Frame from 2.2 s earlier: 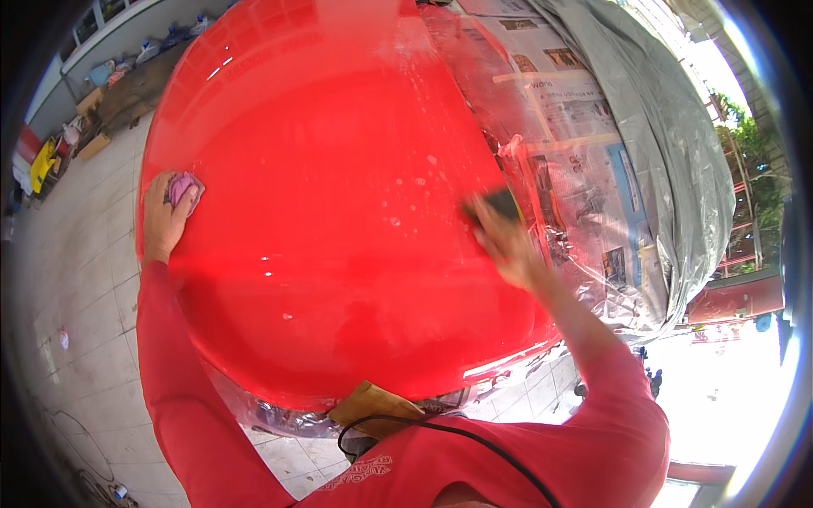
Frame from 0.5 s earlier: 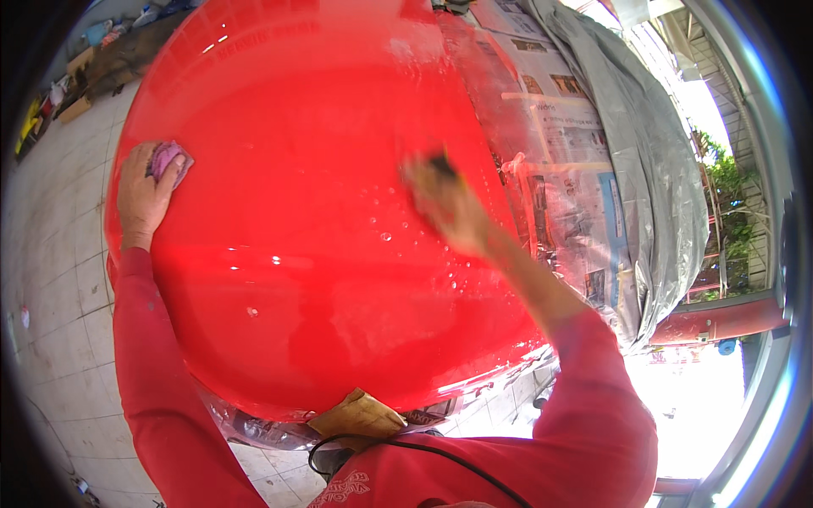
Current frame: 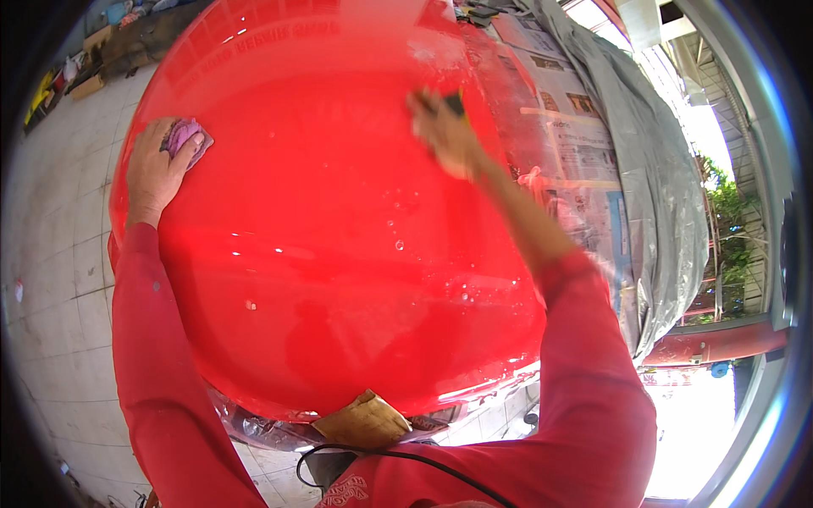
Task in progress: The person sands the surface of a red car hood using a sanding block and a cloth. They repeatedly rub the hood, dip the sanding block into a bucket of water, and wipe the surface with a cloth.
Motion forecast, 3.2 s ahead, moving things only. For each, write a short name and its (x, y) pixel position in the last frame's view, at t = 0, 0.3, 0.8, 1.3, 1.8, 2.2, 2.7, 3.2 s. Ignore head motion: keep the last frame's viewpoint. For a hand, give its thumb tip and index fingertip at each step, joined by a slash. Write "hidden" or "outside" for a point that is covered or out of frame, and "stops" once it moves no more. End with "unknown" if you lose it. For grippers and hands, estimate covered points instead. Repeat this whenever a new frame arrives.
black and yellow sanding block: (446, 108) (461, 168) (484, 219) (488, 212) (494, 251) (497, 143) (495, 87) (451, 91)
purple cloth: (187, 140) (189, 141) (184, 143) (170, 126) (247, 136) (157, 169) (169, 163) (166, 165)
left hand: (194, 136)/(176, 121) (195, 137)/(177, 122) (193, 138)/(175, 124) (180, 125)/(165, 124) (255, 129)/(247, 116) (156, 163)/(145, 148) (166, 160)/(156, 142) (168, 159)/(156, 144)
right hand: (422, 112)/(412, 99) (450, 189)/(439, 159) (475, 231)/(468, 200) (463, 237)/(463, 202) (472, 269)/(473, 233) (475, 153)/(477, 131) (471, 90)/(477, 87) (432, 104)/(426, 86)

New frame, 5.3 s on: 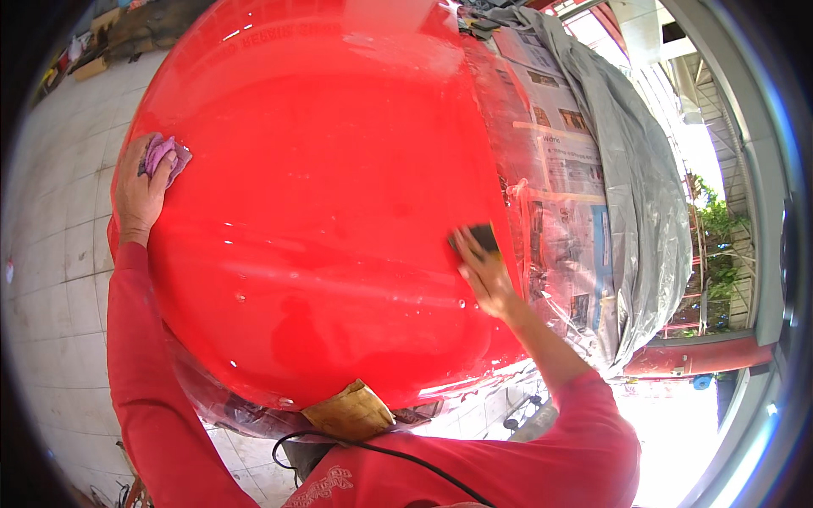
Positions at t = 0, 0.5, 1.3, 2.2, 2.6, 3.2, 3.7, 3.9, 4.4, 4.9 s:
black and yellow sanding block: (475, 240) (475, 146) (521, 278) (430, 197) (421, 75) (410, 74) (396, 74) (384, 71) (391, 52) (363, 68)
purple cloth: (165, 156) (167, 156) (165, 157) (166, 154) (186, 148) (192, 147) (176, 154) (180, 150) (187, 151) (166, 158)
left hand: (167, 152)/(156, 136) (166, 152)/(155, 136) (162, 151)/(152, 133) (172, 148)/(157, 132) (193, 143)/(177, 124) (202, 146)/(186, 125) (194, 163)/(175, 123) (192, 160)/(173, 123) (198, 161)/(181, 124) (191, 164)/(172, 128)
right hand: (460, 264)/(457, 233) (458, 157)/(459, 134) (497, 278)/(513, 251) (413, 225)/(404, 192) (401, 82)/(403, 64) (392, 83)/(393, 70) (389, 87)/(381, 66) (370, 90)/(366, 67) (367, 63)/(371, 45) (363, 84)/(363, 69)

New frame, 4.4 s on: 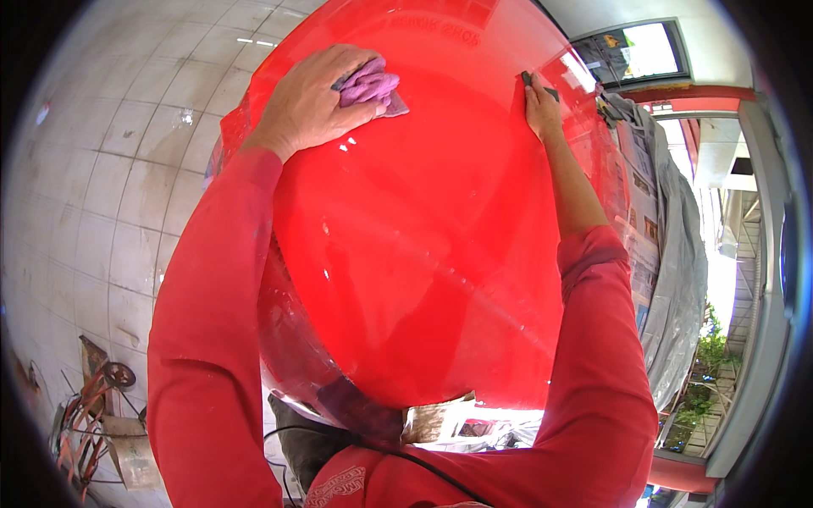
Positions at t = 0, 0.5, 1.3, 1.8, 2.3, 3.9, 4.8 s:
black and yellow sanding block: (542, 89) (518, 92) (521, 155) (562, 133) (568, 147) (467, 353) (91, 365)
purple cloth: (370, 86) (339, 79) (331, 76) (350, 78) (344, 80) (509, 338) (437, 236)
left hand: (370, 103)/(367, 54) (356, 101)/(354, 53) (323, 90)/(322, 47) (337, 87)/(338, 49) (334, 89)/(331, 52) (457, 347)/(457, 324) (81, 357)/(83, 341)
right hand: (520, 88)/(525, 72) (516, 106)/(515, 91) (505, 165)/(506, 144) (543, 139)/(548, 124) (560, 150)/(562, 134) (474, 365)/(546, 334) (414, 230)/(460, 226)

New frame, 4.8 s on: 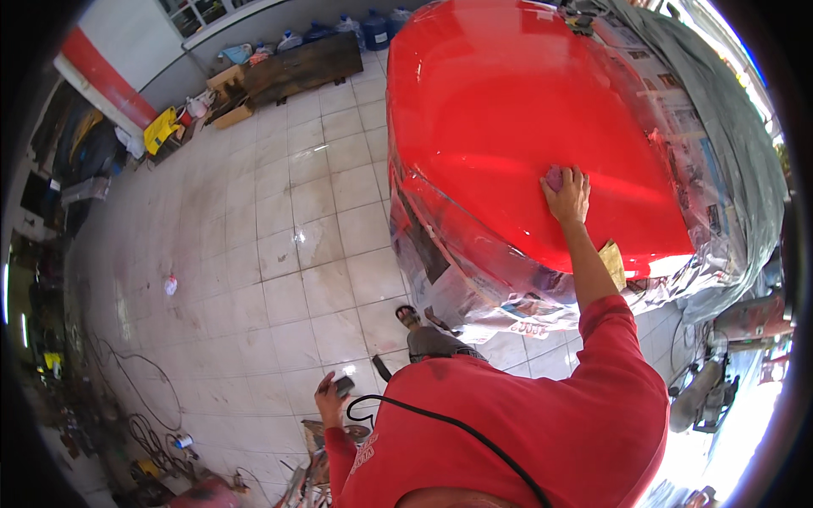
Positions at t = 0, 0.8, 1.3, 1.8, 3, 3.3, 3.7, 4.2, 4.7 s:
black and yellow sanding block: (342, 386) (495, 120) (596, 129) (579, 145) (575, 144) (646, 168) (632, 159) (561, 139) (582, 148)
purple cloth: (555, 179) (525, 120) (558, 191) (566, 217) (570, 213) (567, 209) (565, 212) (568, 213) (614, 151)
left hand: (332, 383)/(331, 372) (501, 147)/(510, 131) (586, 161)/(605, 148) (549, 165)/(576, 166) (537, 160)/(569, 164) (627, 183)/(645, 186) (612, 183)/(636, 179) (522, 155)/(553, 160) (558, 176)/(582, 171)
right hand: (542, 183)/(563, 167) (521, 125)/(528, 116) (547, 200)/(575, 186) (553, 223)/(585, 214) (558, 217)/(588, 212) (554, 210)/(582, 206) (555, 214)/(583, 211) (557, 215)/(587, 211) (615, 151)/(616, 156)

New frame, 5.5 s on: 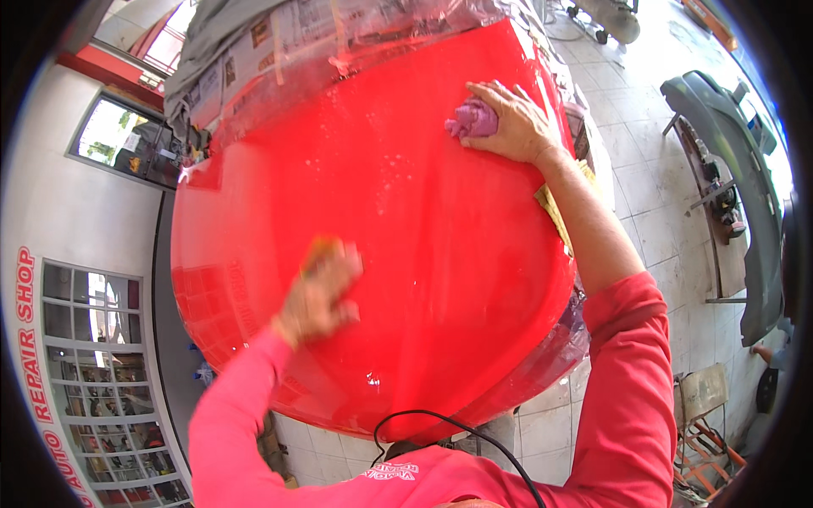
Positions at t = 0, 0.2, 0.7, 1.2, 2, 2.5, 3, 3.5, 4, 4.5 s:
black and yellow sanding block: (323, 257) (302, 99) (309, 148) (302, 276) (331, 95) (345, 181) (374, 199) (361, 318) (384, 126) (288, 116)
purple cloth: (473, 119) (446, 120) (471, 118) (469, 119) (454, 119) (312, 126) (489, 118) (476, 114) (479, 111) (457, 120)
left hand: (359, 308)/(357, 258) (347, 118)/(334, 90) (344, 181)/(340, 143) (337, 328)/(331, 274) (366, 116)/(367, 87) (389, 220)/(383, 179) (396, 255)/(410, 215) (400, 374)/(395, 322) (419, 172)/(418, 126) (317, 131)/(331, 115)
right hand: (469, 140)/(474, 83) (443, 140)/(445, 84) (469, 137)/(470, 83) (468, 136)/(469, 81) (454, 138)/(453, 83) (327, 139)/(324, 123) (486, 141)/(493, 81) (474, 139)/(481, 79) (478, 136)/(484, 77) (460, 149)/(461, 87)

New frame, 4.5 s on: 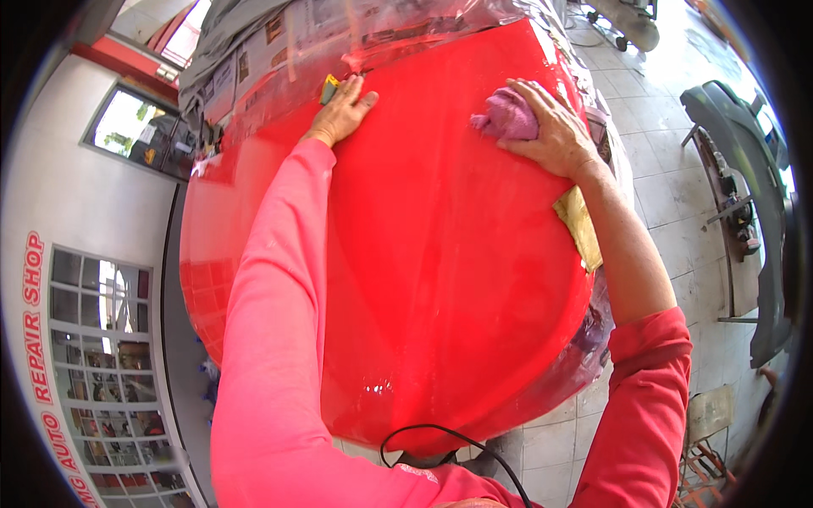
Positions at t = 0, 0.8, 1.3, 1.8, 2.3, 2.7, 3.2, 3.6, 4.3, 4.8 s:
black and yellow sanding block: (332, 90) (312, 192) (269, 128) (289, 147) (442, 54) (325, 96) (289, 119) (345, 80) (294, 138) (282, 167)
purple cloth: (507, 116) (556, 110) (541, 106) (542, 111) (540, 109) (540, 114) (540, 113) (544, 111) (533, 101) (541, 102)
left hand: (360, 109)/(377, 94) (346, 232)/(341, 188) (302, 132)/(295, 110) (313, 170)/(317, 143) (500, 63)/(467, 45) (376, 76)/(352, 95) (337, 90)/(311, 104) (389, 86)/(373, 74) (331, 154)/(326, 128) (311, 186)/(315, 160)
right hand: (507, 146)/(514, 82) (551, 134)/(560, 77) (536, 127)/(546, 74) (537, 136)/(548, 81) (530, 134)/(544, 77) (536, 139)/(548, 81) (535, 138)/(546, 81) (540, 136)/(551, 77) (528, 122)/(539, 73) (528, 124)/(551, 74)

